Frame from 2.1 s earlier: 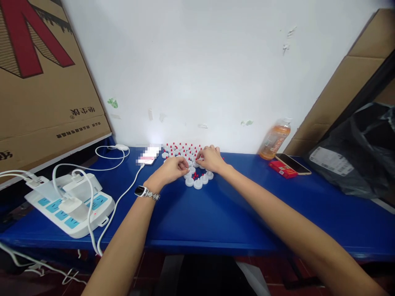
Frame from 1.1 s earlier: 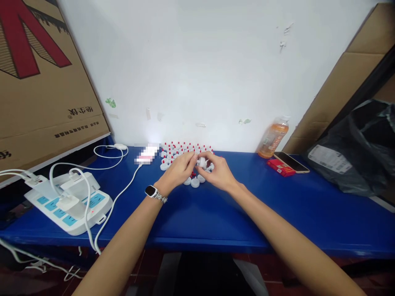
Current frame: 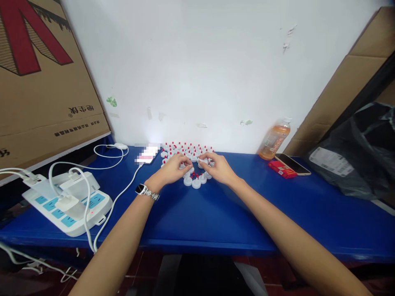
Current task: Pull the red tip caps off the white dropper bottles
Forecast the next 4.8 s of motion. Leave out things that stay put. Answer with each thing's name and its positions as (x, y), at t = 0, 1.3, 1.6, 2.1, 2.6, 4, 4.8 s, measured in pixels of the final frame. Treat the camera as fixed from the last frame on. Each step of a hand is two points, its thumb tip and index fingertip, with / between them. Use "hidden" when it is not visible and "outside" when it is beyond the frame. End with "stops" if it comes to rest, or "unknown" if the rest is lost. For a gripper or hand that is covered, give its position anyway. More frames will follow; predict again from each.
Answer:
white dropper nozzle: hidden (208, 166) (207, 166) (201, 159) (201, 160) hidden hidden
white dropper nozzle: hidden hidden hidden hidden hidden (201, 162) (210, 155)
left hand: (192, 167)/(193, 168) (194, 166)/(193, 169) (196, 166)/(194, 169) (200, 160)/(197, 166) (195, 157)/(192, 164) (198, 157)/(196, 164) (188, 147)/(187, 161)
right hand: (201, 163)/(199, 161) (207, 164)/(208, 165) (209, 163)/(209, 164) (201, 164)/(198, 156) (200, 165)/(199, 158) (202, 159)/(198, 161) (208, 159)/(203, 153)

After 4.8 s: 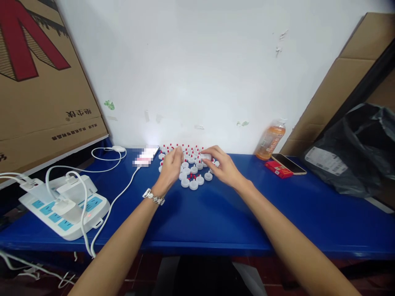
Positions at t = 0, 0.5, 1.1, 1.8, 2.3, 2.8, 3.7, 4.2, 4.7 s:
white dropper nozzle: hidden hidden hidden hidden (213, 168) (207, 171) (213, 158) (207, 167) hidden
left hand: (184, 150)/(184, 163) (193, 168)/(194, 168) (192, 167)/(191, 171) (192, 167)/(191, 171) (191, 165)/(190, 169) (197, 168)/(196, 172) (188, 155)/(186, 164) (193, 169)/(191, 171) (190, 166)/(190, 169)
right hand: (204, 160)/(199, 155) (202, 166)/(201, 164) (200, 170)/(200, 170) (206, 173)/(203, 173) (215, 167)/(213, 164) (208, 172)/(207, 168) (210, 161)/(207, 155) (206, 170)/(204, 167) (203, 163)/(203, 161)

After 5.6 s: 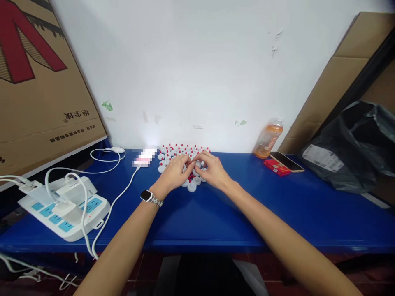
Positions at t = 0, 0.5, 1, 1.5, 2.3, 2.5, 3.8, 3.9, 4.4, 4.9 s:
white dropper nozzle: (199, 164) (196, 160) (206, 156) (200, 164) hidden hidden hidden hidden hidden hidden
white dropper nozzle: hidden hidden hidden hidden (184, 157) (188, 159) (202, 161) (201, 164) hidden hidden
left hand: (194, 163)/(190, 168) (191, 158)/(192, 165) (186, 159)/(184, 167) (187, 166)/(187, 168) (180, 163)/(179, 167) (184, 158)/(182, 163) (192, 170)/(191, 171) (191, 172)/(192, 170) (175, 164)/(176, 166) (171, 163)/(172, 165)
right hand: (196, 166)/(192, 163) (195, 162)/(188, 156) (206, 156)/(202, 153) (200, 162)/(199, 162) (186, 155)/(185, 155) (192, 157)/(190, 155) (201, 161)/(198, 158) (200, 162)/(199, 160) (188, 158)/(186, 159) (177, 167)/(179, 164)

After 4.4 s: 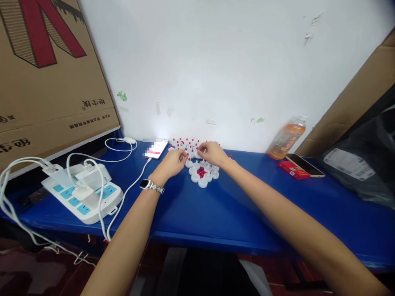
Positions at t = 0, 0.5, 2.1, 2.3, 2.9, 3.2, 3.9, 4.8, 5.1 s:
white dropper nozzle: hidden (188, 163) (225, 151) (219, 153) hidden hidden hidden hidden hidden
white dropper nozzle: hidden hidden hidden hidden hidden (198, 153) (197, 150) (211, 157) (211, 155)
small red tip cap: hidden hidden hidden hidden hidden hidden (200, 144) (204, 152) (205, 150)
left hand: (187, 157)/(187, 160) (183, 156)/(183, 158) (194, 146)/(195, 157) (205, 165)/(202, 166) (197, 167)/(195, 167) (196, 166)/(194, 166) (191, 150)/(192, 156) (205, 154)/(203, 162) (206, 152)/(207, 160)
right hand: (200, 153)/(198, 154) (188, 161)/(191, 158) (223, 152)/(219, 150) (217, 153)/(216, 150) (203, 155)/(202, 156) (197, 151)/(198, 153) (202, 145)/(200, 144) (211, 160)/(207, 156) (211, 159)/(205, 152)

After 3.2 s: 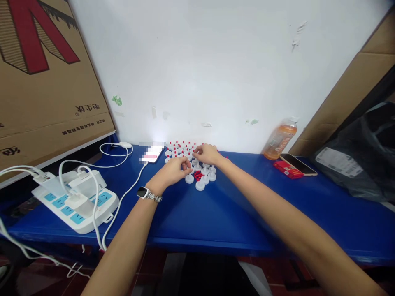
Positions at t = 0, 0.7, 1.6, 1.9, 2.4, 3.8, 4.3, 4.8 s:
white dropper nozzle: (194, 156) (193, 153) (207, 161) (207, 159) (220, 155) hidden hidden hidden
small red tip cap: hidden (196, 147) (200, 155) (201, 153) hidden hidden hidden hidden
left hand: (193, 170)/(190, 170) (188, 154)/(188, 159) (201, 158)/(200, 165) (202, 155)/(203, 163) (191, 150)/(191, 161) (197, 179)/(196, 178) (198, 171)/(194, 170) (192, 162)/(191, 164)
right hand: (193, 155)/(195, 156) (198, 149)/(196, 147) (207, 163)/(203, 159) (207, 162)/(201, 155) (219, 157)/(213, 154) (203, 178)/(203, 177) (212, 167)/(212, 167) (205, 155)/(206, 155)

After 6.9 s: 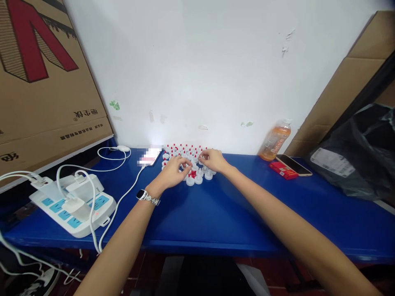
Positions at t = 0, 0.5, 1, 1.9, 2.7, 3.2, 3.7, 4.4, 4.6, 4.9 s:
small red tip cap: hidden hidden (198, 147) (191, 155) (191, 168) hidden hidden hidden hidden hidden
left hand: (191, 167)/(192, 168) (192, 169)/(191, 171) (191, 162)/(190, 167) (192, 155)/(195, 164) (192, 166)/(195, 168) (191, 165)/(191, 168) (197, 167)/(198, 168) (191, 167)/(193, 167) stops
right hand: (199, 159)/(199, 160) (196, 158)/(198, 157) (199, 149)/(196, 148) (197, 162)/(188, 157) (196, 152)/(195, 152) (197, 156)/(197, 155) (210, 160)/(210, 159) (201, 166)/(200, 165) (201, 170)/(201, 169) (200, 170)/(199, 169)

